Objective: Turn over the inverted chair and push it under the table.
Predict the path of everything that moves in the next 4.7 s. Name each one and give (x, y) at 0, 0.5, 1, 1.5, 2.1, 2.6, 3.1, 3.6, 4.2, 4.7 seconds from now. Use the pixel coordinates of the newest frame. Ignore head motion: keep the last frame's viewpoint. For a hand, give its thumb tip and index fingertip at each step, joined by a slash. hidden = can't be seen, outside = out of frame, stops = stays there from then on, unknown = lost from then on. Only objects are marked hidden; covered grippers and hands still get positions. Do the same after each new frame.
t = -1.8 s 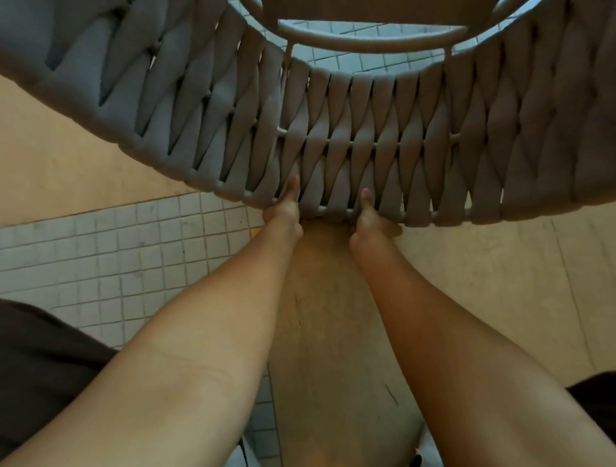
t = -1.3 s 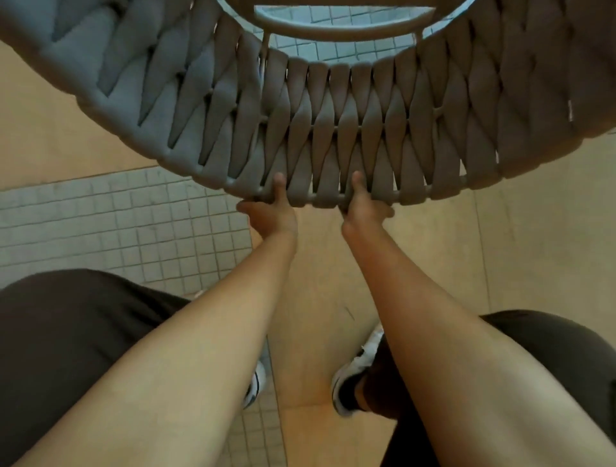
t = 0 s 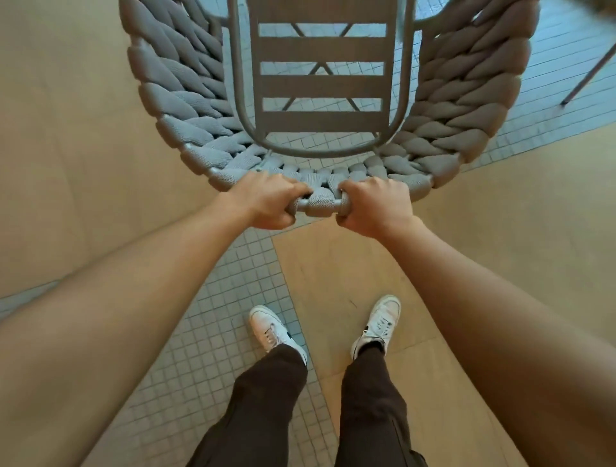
woven chair with slatted seat: (322, 96) (344, 82) (366, 37) outside outside outside outside outside outside outside
left hand: (290, 214)/(309, 192) (264, 153)/(286, 138) (287, 94)/(308, 83) (301, 11)/(313, 10) outside outside outside outside outside outside
right hand: (340, 214)/(346, 194) (305, 164)/(328, 161) (323, 102)/(345, 104) (338, 22)/(360, 28) outside outside outside outside outside outside

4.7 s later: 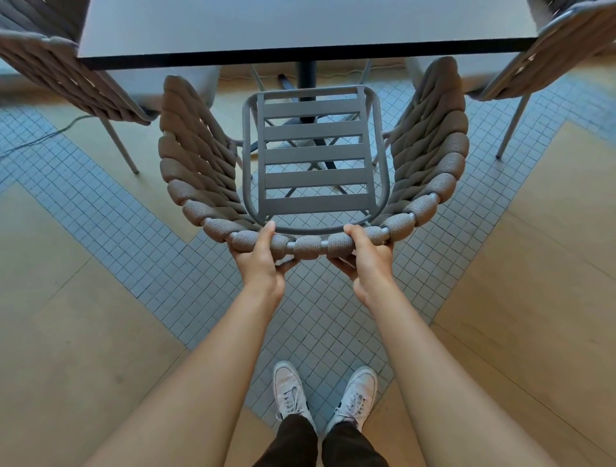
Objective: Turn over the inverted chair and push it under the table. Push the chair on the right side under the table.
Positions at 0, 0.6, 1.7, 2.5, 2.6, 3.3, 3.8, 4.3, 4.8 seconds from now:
woven chair with slatted seat: (314, 164) (373, 167) stops
woven chair with seat cushion: (534, 63) (534, 63) (534, 63) (534, 63) (534, 63) (534, 63) (534, 63) (534, 63) outside
left hand: (277, 224)/(259, 227) (437, 290)/(396, 274) outside outside outside outside outside outside outside
right hand: (342, 228)/(353, 232) (462, 317)/(490, 291) outside outside outside outside outside outside outside

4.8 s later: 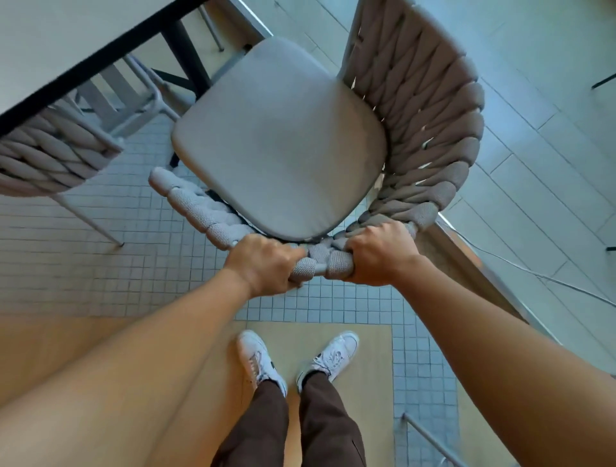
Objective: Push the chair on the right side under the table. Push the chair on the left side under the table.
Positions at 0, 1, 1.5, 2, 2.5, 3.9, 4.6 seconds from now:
woven chair with seat cushion: (308, 149) (288, 140) (286, 142) (279, 133) (286, 140) (319, 181) (319, 181)
left hand: (302, 278)/(297, 256) (251, 259)/(257, 235) (381, 237)/(353, 212) (352, 223)/(342, 206) (354, 235)/(345, 217) outside outside
right hand: (327, 271)/(347, 247) (290, 264)/(307, 243) (390, 218)/(381, 192) (381, 199)/(376, 181) (387, 216)/(389, 199) outside outside

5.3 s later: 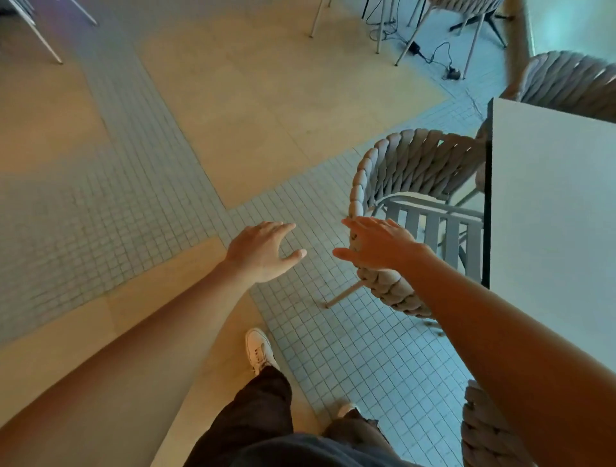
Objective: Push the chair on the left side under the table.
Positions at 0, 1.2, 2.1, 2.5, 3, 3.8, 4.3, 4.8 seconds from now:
left hand: (305, 250)/(290, 221) (331, 78)/(329, 67) (391, 12)/(400, 11) (440, 3)/(448, 2) outside outside/(560, 1) (580, 10)/(604, 17) (582, 46)/(597, 58)
right hand: (332, 250)/(343, 216) (352, 96)/(367, 88) (409, 25)/(431, 33) (454, 20)/(474, 31) (496, 13)/(513, 28) (529, 9)/(546, 24) (555, 25)/(575, 42) (567, 45)/(580, 66)

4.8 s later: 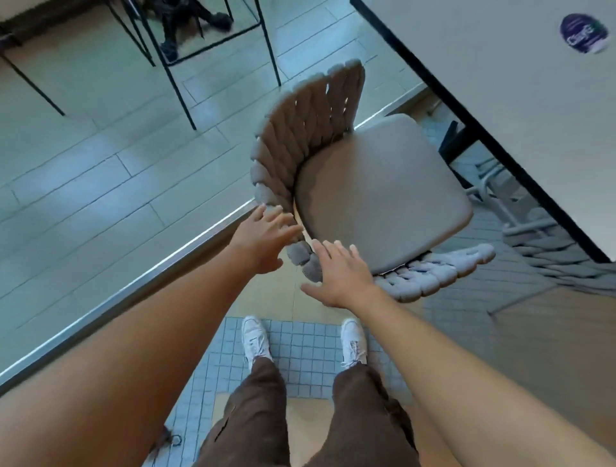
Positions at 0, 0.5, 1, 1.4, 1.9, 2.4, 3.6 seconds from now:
woven chair with seat cushion: (361, 188) (355, 192) (348, 198) (355, 195) (357, 195) (361, 183) (367, 186)
left hand: (283, 261)/(303, 223) (280, 233)/(281, 232) (285, 260)/(285, 254) (296, 270)/(306, 256) (320, 276)/(314, 269) (327, 259)/(324, 251) (334, 273)/(330, 254)
right hand: (300, 282)/(317, 237) (294, 261)/(302, 244) (307, 291)/(309, 277) (307, 283)/(321, 261) (323, 290)/(346, 282) (333, 281)/(353, 272) (329, 275)/(355, 257)

